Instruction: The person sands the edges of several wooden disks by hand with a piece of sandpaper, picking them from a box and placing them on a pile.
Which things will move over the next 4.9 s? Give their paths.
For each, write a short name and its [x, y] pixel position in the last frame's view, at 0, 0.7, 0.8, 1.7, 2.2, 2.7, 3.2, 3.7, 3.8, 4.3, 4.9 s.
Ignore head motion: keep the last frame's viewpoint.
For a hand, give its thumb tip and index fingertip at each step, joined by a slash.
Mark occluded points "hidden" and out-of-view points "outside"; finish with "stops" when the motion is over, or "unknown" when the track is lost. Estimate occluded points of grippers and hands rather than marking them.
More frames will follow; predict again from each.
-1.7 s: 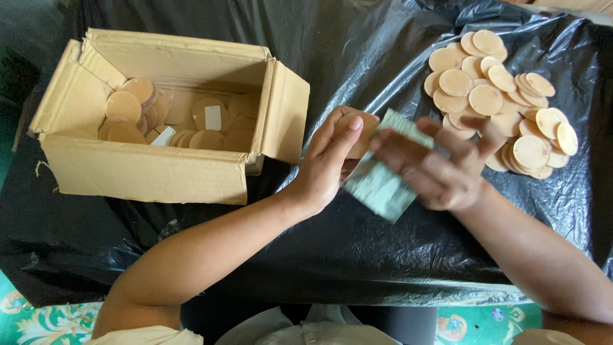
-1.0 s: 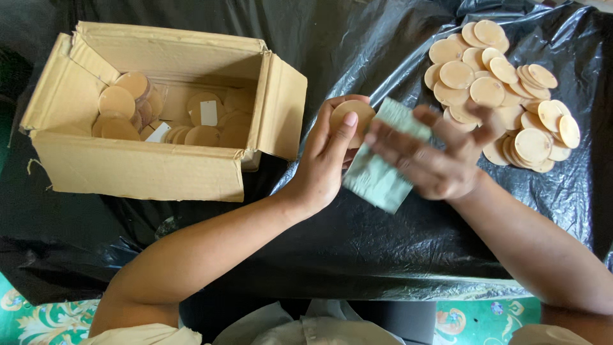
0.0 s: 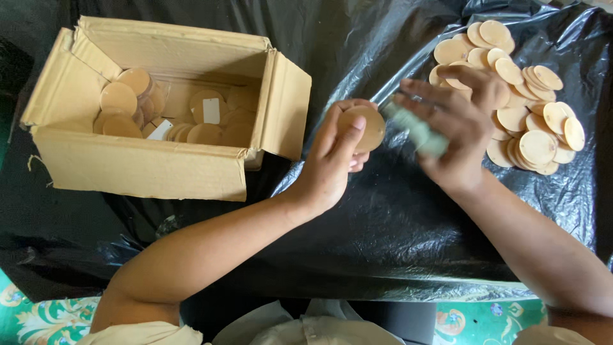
green-gray sandpaper sheet: [417, 129] [406, 136] [400, 151] [403, 157] [398, 162] [403, 158] [402, 155] [395, 165] [398, 155] [394, 158] [400, 159]
round wooden disk: [361, 129] [355, 130] [357, 132] [359, 149] [358, 155] stops
left hand: [356, 122]/[371, 116] [360, 119]/[361, 127] [361, 120]/[364, 127] [370, 128]/[358, 151] [367, 129]/[364, 153] [370, 130]/[362, 154] [371, 128]/[366, 154] [367, 126]/[369, 151] [365, 125]/[371, 147] [368, 125]/[364, 150] [370, 127]/[369, 152]
right hand: [397, 111]/[394, 99] [382, 148]/[389, 135] [376, 147]/[386, 142] [402, 157]/[386, 145] [379, 181]/[381, 174] [376, 163]/[376, 170] [384, 163]/[376, 166] [369, 168]/[373, 176] [376, 164]/[377, 161] [395, 194]/[370, 162] [390, 188]/[375, 160]

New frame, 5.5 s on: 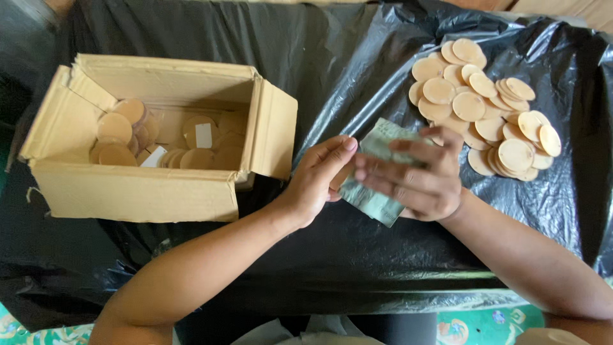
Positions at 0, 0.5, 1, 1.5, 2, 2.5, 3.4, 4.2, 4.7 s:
green-gray sandpaper sheet: [383, 172] [383, 173] [387, 160] [386, 158] [386, 163] [392, 159] [389, 155] [395, 152] [394, 156]
right hand: [387, 203]/[362, 172] [380, 190]/[360, 183] [391, 176]/[362, 167] [390, 164]/[367, 161] [375, 169]/[361, 178] [403, 201]/[365, 173] [385, 185]/[368, 179] [383, 179]/[367, 170] [384, 180]/[369, 170]

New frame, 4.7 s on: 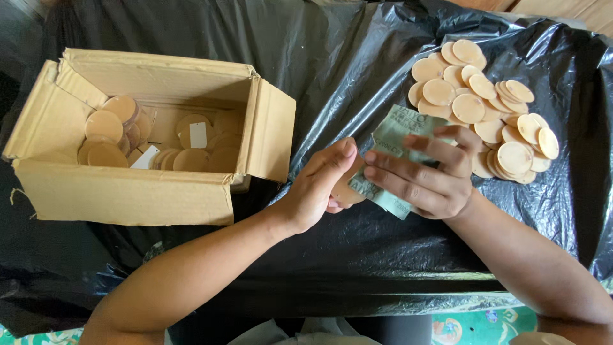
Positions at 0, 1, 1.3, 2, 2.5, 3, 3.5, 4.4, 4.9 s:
green-gray sandpaper sheet: [396, 161] [394, 167] [399, 160] [392, 166] [416, 124] [418, 132] [387, 150] [461, 98] [428, 109]
round wooden disk: [349, 185] [346, 164] [349, 160] [350, 159] [354, 162] [358, 155] [356, 164] [428, 110] [456, 124]
left hand: [351, 146]/[356, 175] [337, 137]/[343, 159] [339, 135]/[344, 158] [339, 137]/[345, 159] [342, 137]/[343, 160] [363, 160]/[360, 154] [360, 159]/[366, 162] [367, 170]/[368, 133] [376, 182]/[383, 161]
right hand: [385, 186]/[369, 175] [371, 186]/[361, 188] [375, 179]/[366, 180] [374, 191]/[364, 186] [409, 153]/[391, 130] [408, 124]/[395, 111] [382, 169]/[364, 155] [430, 106]/[448, 109] [486, 81]/[513, 63]

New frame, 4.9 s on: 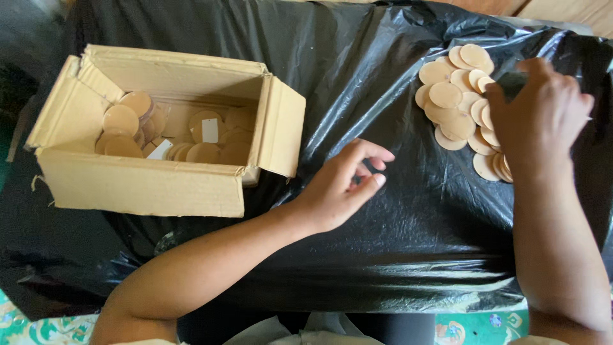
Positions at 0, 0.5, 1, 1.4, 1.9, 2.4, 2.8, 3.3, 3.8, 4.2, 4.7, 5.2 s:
green-gray sandpaper sheet: [435, 112] [404, 120] [399, 129] [401, 131] [421, 119] [377, 124] [375, 133] [376, 147] [389, 153] [410, 138] [392, 156] [401, 141]
wooden disk with white sticker: [207, 127] [207, 127] [209, 126] [210, 94] [398, 163] [349, 132] [351, 135] [353, 126] [360, 127] [367, 136] [358, 141] [353, 136]
left hand: [383, 181]/[390, 161] [194, 60]/[214, 44] [205, 137]/[206, 123] [199, 101]/[205, 111] [402, 172]/[395, 165] [356, 133]/[355, 128] [359, 141]/[360, 127] [362, 123]/[366, 125] [360, 119]/[363, 129] [368, 127]/[367, 137] [363, 121]/[364, 141] [362, 119]/[357, 136]
right hand: [493, 87]/[521, 69] [408, 126]/[401, 101] [405, 134]/[390, 113] [406, 137]/[390, 115] [421, 121]/[420, 110] [385, 136]/[390, 128] [380, 141]/[370, 134] [374, 162]/[365, 142] [401, 174]/[375, 152] [414, 131]/[406, 121] [380, 153]/[374, 139] [391, 130]/[398, 120]

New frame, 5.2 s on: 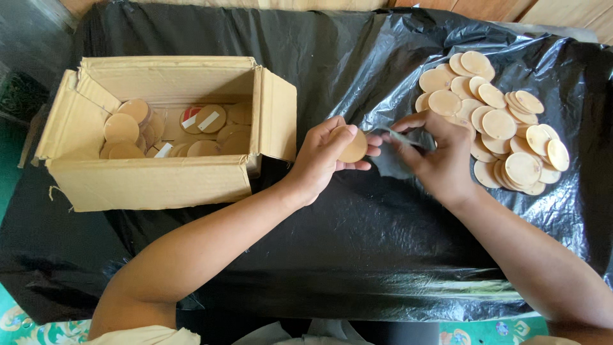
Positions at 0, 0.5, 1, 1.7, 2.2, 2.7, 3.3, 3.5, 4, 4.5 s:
green-gray sandpaper sheet: [398, 149] [394, 169] [394, 162] [437, 157] [463, 186] [420, 109] [407, 136] [404, 136] [399, 145] [384, 148]
wooden disk with white sticker: [349, 144] [352, 146] [350, 142] [360, 149] [373, 156] [370, 138] [341, 125] [348, 131] [356, 143] [357, 145]
left hand: [357, 127]/[354, 144] [363, 133]/[356, 145] [361, 129]/[356, 139] [363, 133]/[374, 141] [379, 141]/[384, 150] [370, 125]/[375, 134] [340, 108]/[336, 126] [348, 113]/[344, 132] [361, 124]/[358, 146] [362, 127]/[361, 150]
right hand: [388, 137]/[395, 128] [387, 137]/[394, 151] [396, 144]/[398, 140] [425, 131]/[431, 139] [440, 165]/[410, 140] [426, 86]/[423, 90] [409, 111]/[407, 101] [406, 113]/[406, 103] [388, 134]/[406, 125] [381, 159]/[385, 152]

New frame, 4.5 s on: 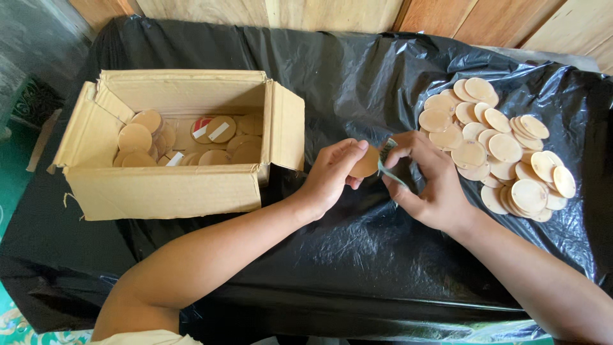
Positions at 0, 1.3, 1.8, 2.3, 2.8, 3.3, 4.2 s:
right hand: [385, 175]/[389, 169] [388, 175]/[377, 180] [385, 176]/[376, 179] [385, 173]/[375, 174] [379, 173]/[374, 173] [373, 176]/[370, 182] [380, 154]/[376, 151]

